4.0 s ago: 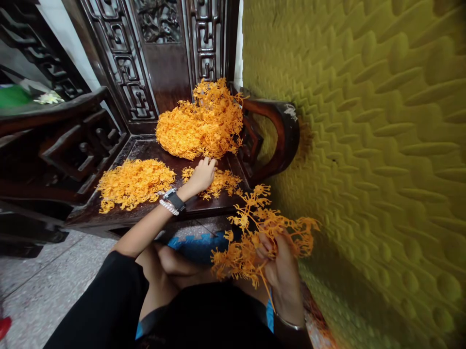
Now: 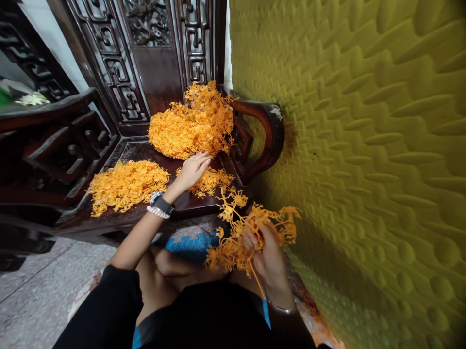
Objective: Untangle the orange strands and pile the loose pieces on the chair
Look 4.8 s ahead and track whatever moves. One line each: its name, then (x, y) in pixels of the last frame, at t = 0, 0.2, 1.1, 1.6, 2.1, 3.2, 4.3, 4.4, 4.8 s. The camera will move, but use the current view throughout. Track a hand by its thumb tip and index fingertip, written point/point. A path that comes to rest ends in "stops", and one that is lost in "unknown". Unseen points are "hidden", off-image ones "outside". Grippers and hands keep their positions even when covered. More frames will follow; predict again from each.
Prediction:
tangled bunch of orange plastic sprigs: (244, 238) (245, 237) (236, 243) (243, 238) (239, 242) (236, 249) (238, 236) (237, 241) (233, 242)
left hand: (209, 160)/(213, 159) (220, 197)/(232, 183) (203, 158)/(200, 166) (209, 170)/(212, 170) (224, 215)/(228, 212) (165, 130)/(171, 139) (241, 220)/(249, 199) (239, 232)/(245, 208) (214, 232)/(211, 244)
right hand: (253, 215)/(254, 229) (249, 215)/(254, 231) (238, 224)/(242, 234) (251, 216)/(253, 227) (234, 225)/(238, 228) (243, 234)/(246, 254) (234, 215)/(232, 217) (234, 217)/(234, 218) (228, 225)/(230, 225)

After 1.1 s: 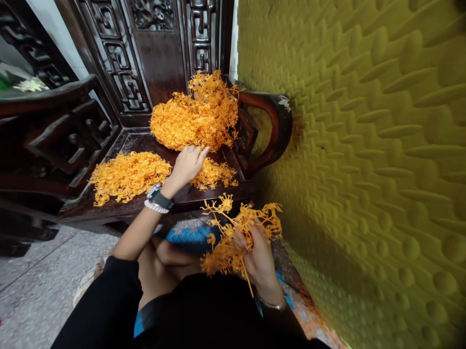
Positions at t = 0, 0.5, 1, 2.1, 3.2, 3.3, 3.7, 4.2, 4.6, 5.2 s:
tangled bunch of orange plastic sprigs: (239, 236) (245, 231) (242, 235) (238, 241) (241, 230) (240, 234) (236, 235) (275, 244) (265, 218) (252, 218)
left hand: (207, 151)/(203, 159) (212, 164)/(215, 164) (227, 208)/(231, 206) (170, 120)/(176, 129) (245, 213)/(253, 193) (242, 225)/(248, 202) (217, 225)/(213, 236) (169, 226)/(181, 221) (218, 172)/(222, 171) (248, 219)/(246, 219)
right hand: (241, 218)/(245, 228) (254, 210)/(255, 221) (238, 219)/(241, 221) (246, 228)/(248, 247) (238, 209)/(235, 210) (238, 211)/(237, 211) (231, 219)/(233, 218) (302, 221)/(298, 231) (286, 189)/(279, 198) (263, 186)/(256, 196)

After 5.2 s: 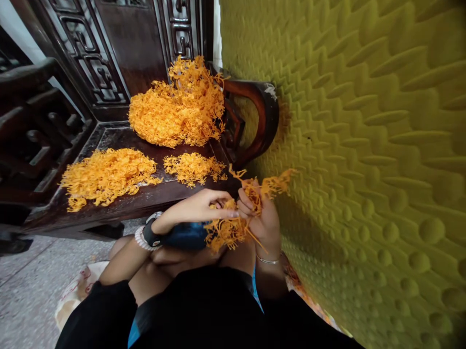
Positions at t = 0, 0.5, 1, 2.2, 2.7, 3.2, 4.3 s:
tangled bunch of orange plastic sprigs: (242, 211) (242, 254) (277, 245) (228, 237) (222, 233) (229, 237) (216, 233)
left hand: (238, 213)/(236, 212) (171, 234)/(183, 234) (3, 182)/(59, 180) (225, 204)/(219, 203) (204, 243)/(217, 222) (202, 245)/(204, 252) (191, 239)/(194, 230)
right hand: (251, 178)/(245, 188) (262, 223)/(254, 235) (290, 213)/(283, 222) (218, 215)/(216, 208) (224, 208)/(216, 206) (235, 205)/(231, 206) (230, 201)/(230, 206)

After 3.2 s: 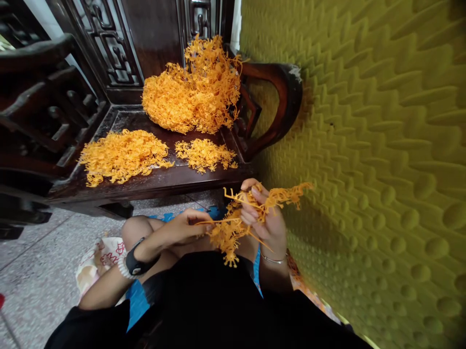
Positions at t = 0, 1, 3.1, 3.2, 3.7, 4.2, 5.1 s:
tangled bunch of orange plastic sprigs: (242, 218) (229, 215) (214, 222) (206, 224) (202, 237) (222, 239) (248, 214)
left hand: (214, 225)/(216, 231) (204, 218)/(206, 212) (161, 221)/(167, 238) (168, 218)/(174, 232) (202, 225)/(197, 239) (64, 217)/(87, 236) (214, 146)/(206, 148)
right hand: (251, 188)/(246, 189) (244, 185)/(243, 191) (239, 189)/(230, 183) (231, 194)/(217, 194) (216, 259)/(212, 212) (226, 243)/(244, 262) (264, 193)/(259, 207)

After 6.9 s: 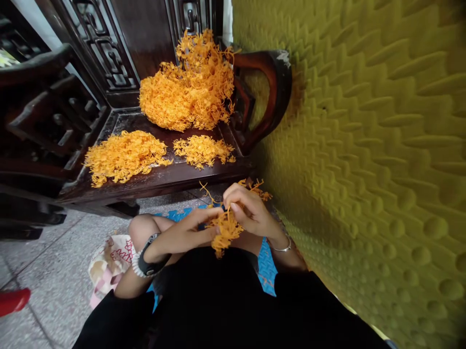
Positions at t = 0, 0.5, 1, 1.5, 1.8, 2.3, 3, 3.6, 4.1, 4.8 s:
tangled bunch of orange plastic sprigs: (229, 221) (248, 216) (225, 225) (216, 232) (212, 231) (234, 203) (238, 216) (251, 209) (247, 218) (216, 208)
left hand: (225, 227)/(233, 225) (111, 239)/(137, 267) (218, 193)/(217, 204) (206, 208)/(203, 229) (143, 176)/(159, 208) (225, 157)/(234, 169) (191, 161)/(199, 186) (238, 146)/(236, 140) (246, 210)/(245, 199) (204, 184)/(215, 190)
right hand: (233, 205)/(229, 211) (290, 202)/(284, 228) (227, 208)/(241, 219) (231, 241)/(239, 248) (234, 220)/(234, 231) (238, 190)/(247, 207) (289, 188)/(276, 211) (276, 180)/(274, 204) (284, 164)/(276, 191) (229, 188)/(222, 196)

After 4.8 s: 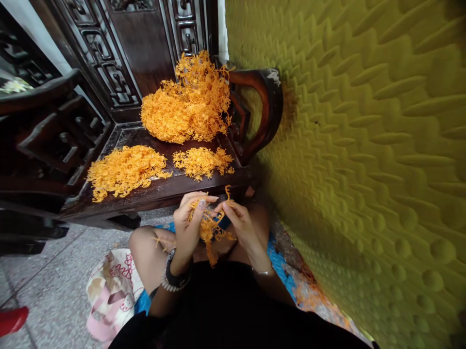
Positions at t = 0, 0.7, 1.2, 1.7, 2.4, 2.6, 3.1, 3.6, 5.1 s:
tangled bunch of orange plastic sprigs: (211, 225) (222, 233) (222, 235) (240, 217) (230, 219) (264, 205) (242, 218) (250, 206) (246, 212)
left hand: (198, 200)/(209, 206) (151, 226)/(165, 251) (161, 225)/(180, 226) (121, 236)/(151, 221) (207, 215)/(203, 233) (122, 242)/(136, 264) (223, 154)/(222, 154) (232, 159)/(233, 148) (190, 181)/(194, 189)
right hand: (224, 203)/(217, 211) (262, 210)/(245, 223) (274, 215)/(254, 220) (287, 200)/(267, 203) (265, 185)/(256, 203) (317, 183)/(299, 200) (277, 185)/(267, 196) (275, 181)/(265, 189) (272, 198)/(257, 201)

